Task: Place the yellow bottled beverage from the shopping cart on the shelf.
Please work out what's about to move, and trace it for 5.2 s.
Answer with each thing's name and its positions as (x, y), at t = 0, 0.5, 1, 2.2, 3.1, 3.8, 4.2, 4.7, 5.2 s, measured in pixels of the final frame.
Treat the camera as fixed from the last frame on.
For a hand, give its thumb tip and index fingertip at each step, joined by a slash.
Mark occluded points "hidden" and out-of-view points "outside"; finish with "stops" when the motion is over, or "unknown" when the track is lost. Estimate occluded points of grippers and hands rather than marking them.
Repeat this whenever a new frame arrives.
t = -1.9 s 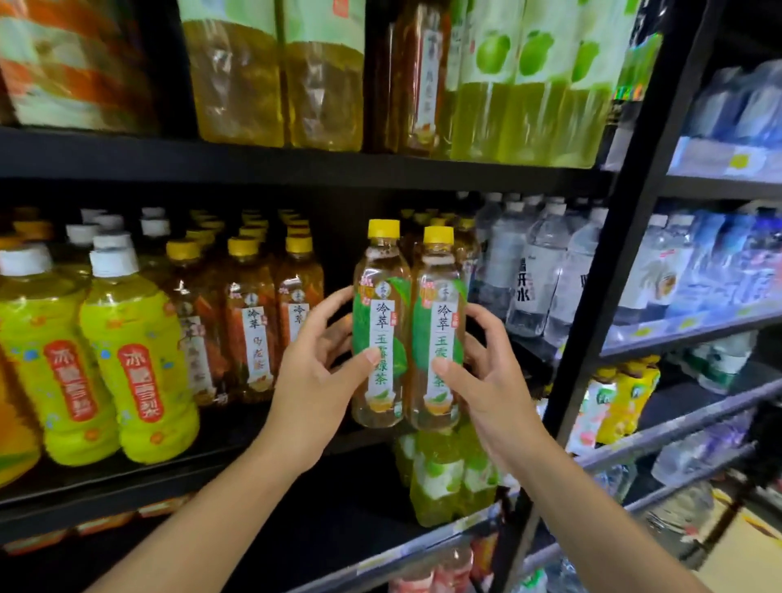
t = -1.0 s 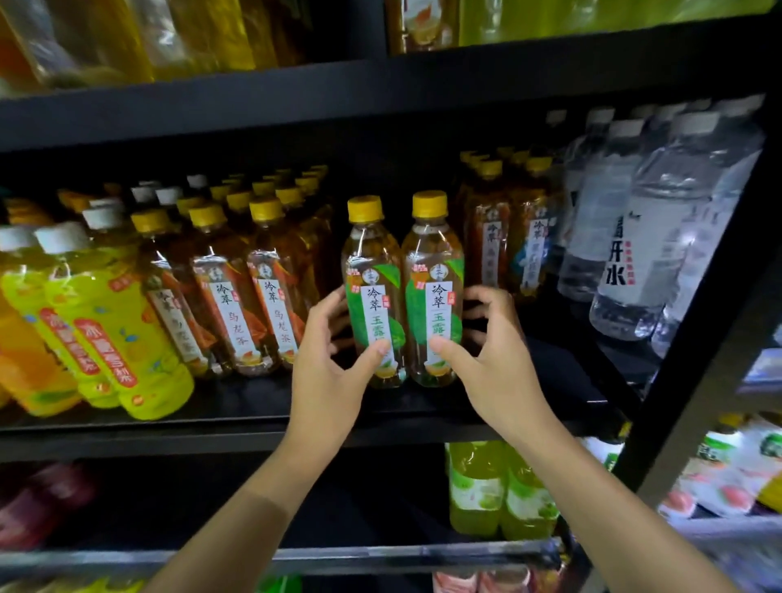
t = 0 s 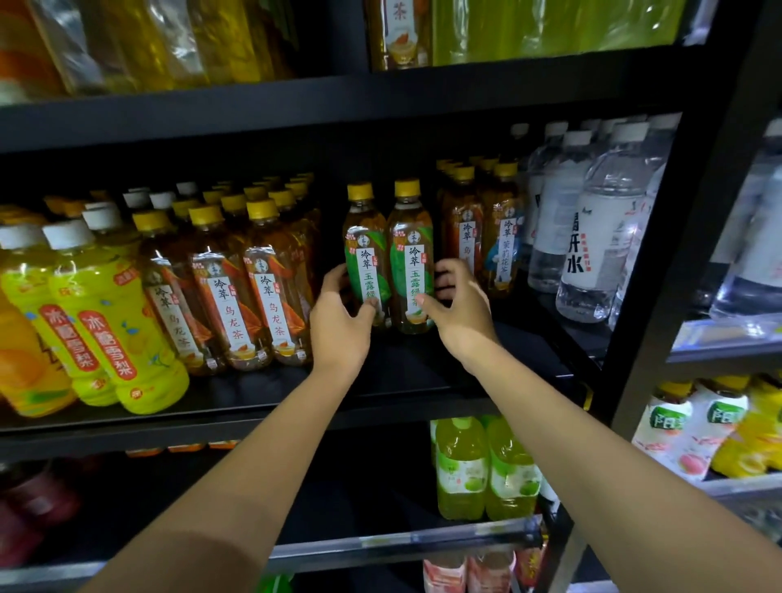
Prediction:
yellow-capped green tea bottle: (411, 259) (414, 234) stops
left hand: (371, 299)/(345, 264) (342, 459)/(323, 402) outside unknown
right hand: (418, 297)/(433, 267) (408, 434)/(402, 383) outside unknown

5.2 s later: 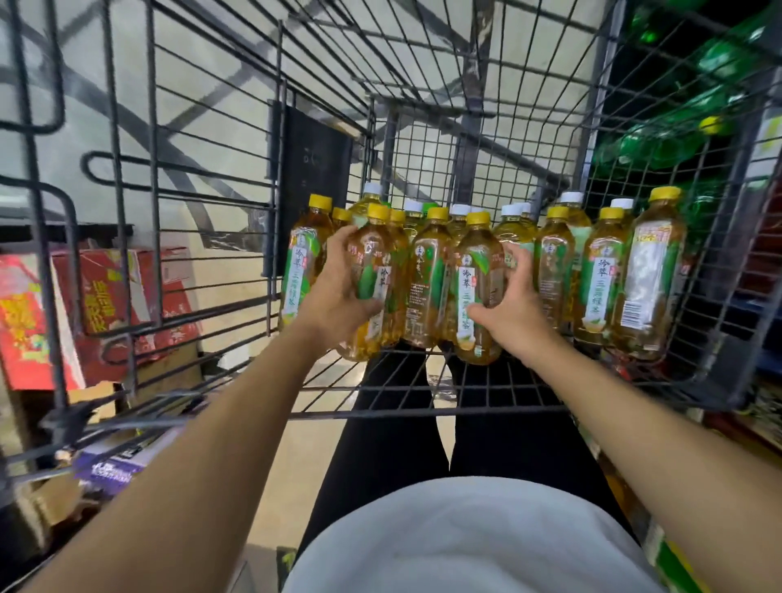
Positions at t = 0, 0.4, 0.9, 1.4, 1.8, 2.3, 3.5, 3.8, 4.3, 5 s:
yellow-capped green tea bottle: (370, 281) (404, 307) (264, 472) outside outside outside hidden hidden hidden hidden
yellow-capped green tea bottle: (478, 290) (493, 284) (416, 512) outside outside outside hidden hidden hidden hidden
left hand: (380, 310)/(359, 224) (410, 330)/(366, 240) (278, 473)/(249, 344) outside outside outside unknown
right hand: (470, 305)/(504, 240) (490, 306)/(528, 222) (401, 516)/(492, 437) outside outside outside unknown

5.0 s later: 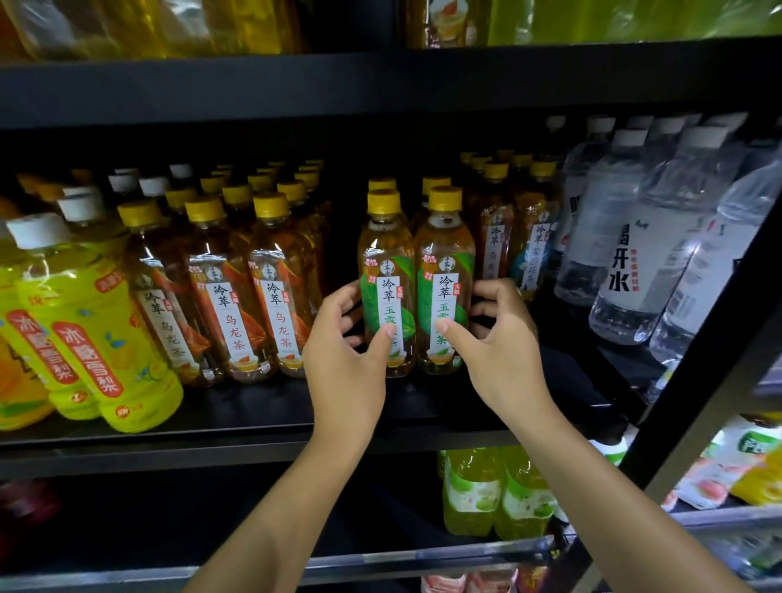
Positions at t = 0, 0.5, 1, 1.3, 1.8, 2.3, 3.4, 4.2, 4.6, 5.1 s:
yellow-capped green tea bottle: (387, 284) (389, 276) (384, 304) stops
yellow-capped green tea bottle: (442, 281) (441, 272) (418, 323) stops
left hand: (391, 323)/(359, 277) (389, 324)/(362, 287) (340, 497)/(307, 420) outside/(179, 592) outside unknown
right hand: (440, 319)/(465, 291) (439, 322)/(461, 288) (383, 473)/(385, 390) outside/(283, 538) outside unknown

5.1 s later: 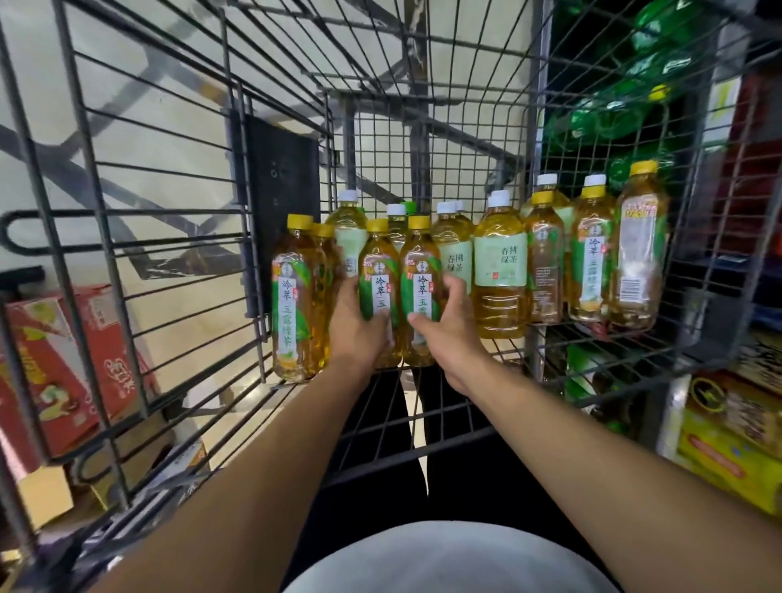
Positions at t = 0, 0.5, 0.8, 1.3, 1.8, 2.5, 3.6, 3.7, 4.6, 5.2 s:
yellow-capped green tea bottle: (380, 291) (389, 289) (420, 276) outside outside outside outside hidden outside outside
yellow-capped green tea bottle: (420, 289) (436, 289) (479, 285) outside outside outside outside outside outside outside
left hand: (383, 310)/(361, 275) (392, 305)/(377, 273) (423, 305)/(405, 258) outside unknown
right hand: (410, 314)/(437, 274) (424, 311)/(456, 268) (460, 312)/(509, 262) outside outside outside unknown

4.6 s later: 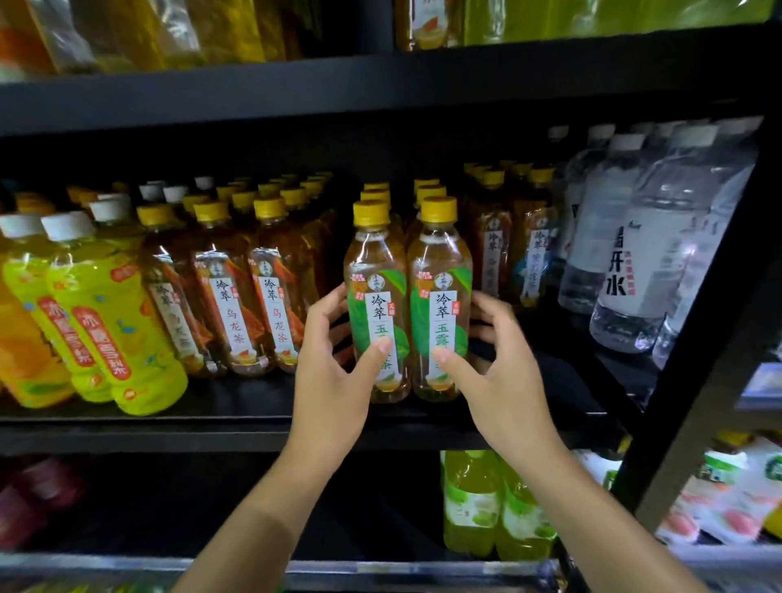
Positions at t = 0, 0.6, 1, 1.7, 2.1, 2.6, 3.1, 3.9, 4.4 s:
yellow-capped green tea bottle: (378, 303) (382, 278) (382, 275) (390, 308) (390, 308) hidden hidden hidden hidden
yellow-capped green tea bottle: (439, 301) (433, 275) (433, 273) (436, 315) (436, 315) hidden hidden hidden hidden
left hand: (388, 338)/(354, 284) (387, 306)/(360, 265) (382, 319)/(364, 273) outside/(265, 507) outside outside outside unknown
right hand: (435, 348)/(464, 289) (430, 314)/(452, 278) (435, 320)/(455, 284) (402, 575)/(394, 491) outside outside outside outside outside

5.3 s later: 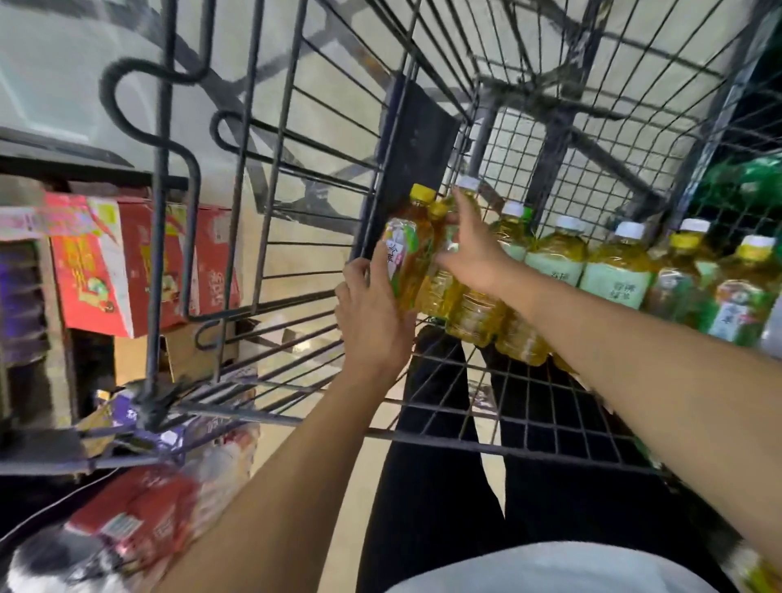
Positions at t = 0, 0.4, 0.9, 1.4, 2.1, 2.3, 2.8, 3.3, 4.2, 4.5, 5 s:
yellow-capped green tea bottle: (404, 251) (412, 252) (432, 259) (376, 267) (354, 289) (354, 334) (280, 547) outside outside outside hidden
yellow-capped green tea bottle: (436, 238) (436, 238) (436, 238) (417, 283) (443, 320) (511, 424) hidden hidden outside outside hidden
left hand: (412, 311)/(378, 244) (413, 298)/(383, 250) (446, 306)/(408, 248) (404, 300)/(357, 231) (398, 311)/(331, 245) (400, 351)/(317, 272) outside/(251, 467) outside outside unknown
right hand: (432, 260)/(457, 186) (440, 245)/(450, 203) (500, 259)/(530, 216) (402, 269)/(435, 224) (430, 258)/(467, 209) (486, 243)/(528, 187) (595, 567)/(698, 533) outside outside outside unknown

